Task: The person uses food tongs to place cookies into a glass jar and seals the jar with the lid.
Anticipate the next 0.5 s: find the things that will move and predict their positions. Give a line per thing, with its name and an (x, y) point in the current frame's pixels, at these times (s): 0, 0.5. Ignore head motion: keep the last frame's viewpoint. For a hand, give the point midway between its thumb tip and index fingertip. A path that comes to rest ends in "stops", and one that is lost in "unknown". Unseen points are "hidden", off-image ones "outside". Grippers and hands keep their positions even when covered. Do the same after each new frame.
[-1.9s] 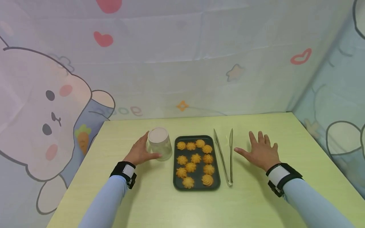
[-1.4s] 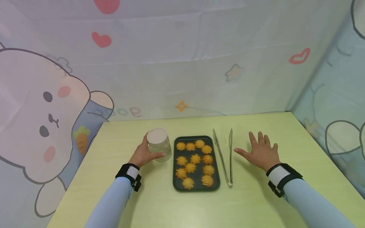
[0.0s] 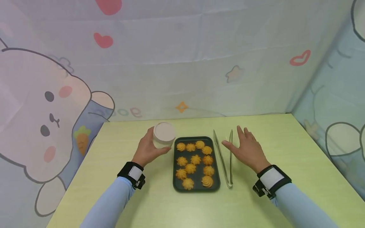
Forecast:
clear glass jar: (163, 141) (174, 143)
round white jar lid: (164, 132) (181, 137)
left hand: (171, 135) (182, 139)
right hand: (233, 133) (222, 129)

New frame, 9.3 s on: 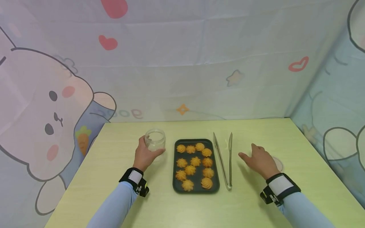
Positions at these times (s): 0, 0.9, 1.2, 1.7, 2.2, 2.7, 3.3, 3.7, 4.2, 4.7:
metal food tongs: (226, 160) (226, 160) (226, 160) (226, 160) (225, 159) (230, 155) (237, 152) (236, 149) (231, 147) (226, 149)
right hand: (247, 147) (241, 145) (235, 147) (226, 157) (225, 160) (233, 159) (239, 154) (239, 152) (234, 150) (230, 151)

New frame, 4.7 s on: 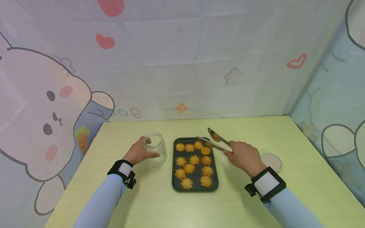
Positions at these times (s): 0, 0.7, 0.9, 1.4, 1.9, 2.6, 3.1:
metal food tongs: (225, 147) (219, 149) (219, 150) (217, 151) (218, 152) (214, 148) (199, 141)
golden swirl cookie: (205, 151) (205, 151) (205, 151) (205, 151) (207, 150) (201, 143) (185, 135)
right hand: (229, 149) (226, 154) (226, 154) (224, 155) (224, 157) (220, 153) (206, 148)

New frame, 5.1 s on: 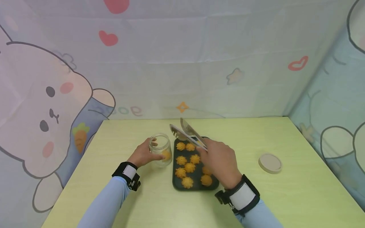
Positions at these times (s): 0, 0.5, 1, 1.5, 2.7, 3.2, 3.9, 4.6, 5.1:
metal food tongs: (197, 140) (213, 146) (214, 148) (211, 149) (216, 151) (214, 149) (196, 140) (175, 141) (171, 145)
golden swirl cookie: (199, 144) (199, 144) (199, 144) (199, 144) (205, 142) (202, 139) (182, 129) (161, 133) (161, 154)
right hand: (203, 146) (220, 151) (221, 154) (218, 155) (223, 156) (221, 154) (205, 147) (187, 149) (184, 152)

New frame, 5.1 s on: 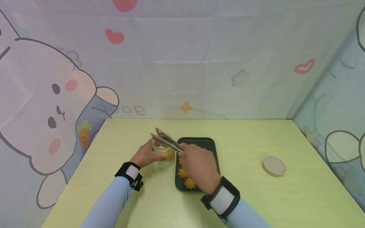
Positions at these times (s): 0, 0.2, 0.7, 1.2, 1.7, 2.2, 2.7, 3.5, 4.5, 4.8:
metal food tongs: (174, 145) (176, 144) (190, 144) (209, 148) (221, 160) (222, 163) (223, 166) (222, 165) (221, 161) (221, 160)
golden swirl cookie: (210, 161) (210, 161) (210, 161) (210, 161) (210, 161) (210, 161) (210, 161) (211, 159) (210, 153) (210, 152)
right hand: (187, 153) (188, 152) (199, 151) (214, 155) (227, 164) (230, 169) (229, 170) (228, 170) (229, 166) (229, 166)

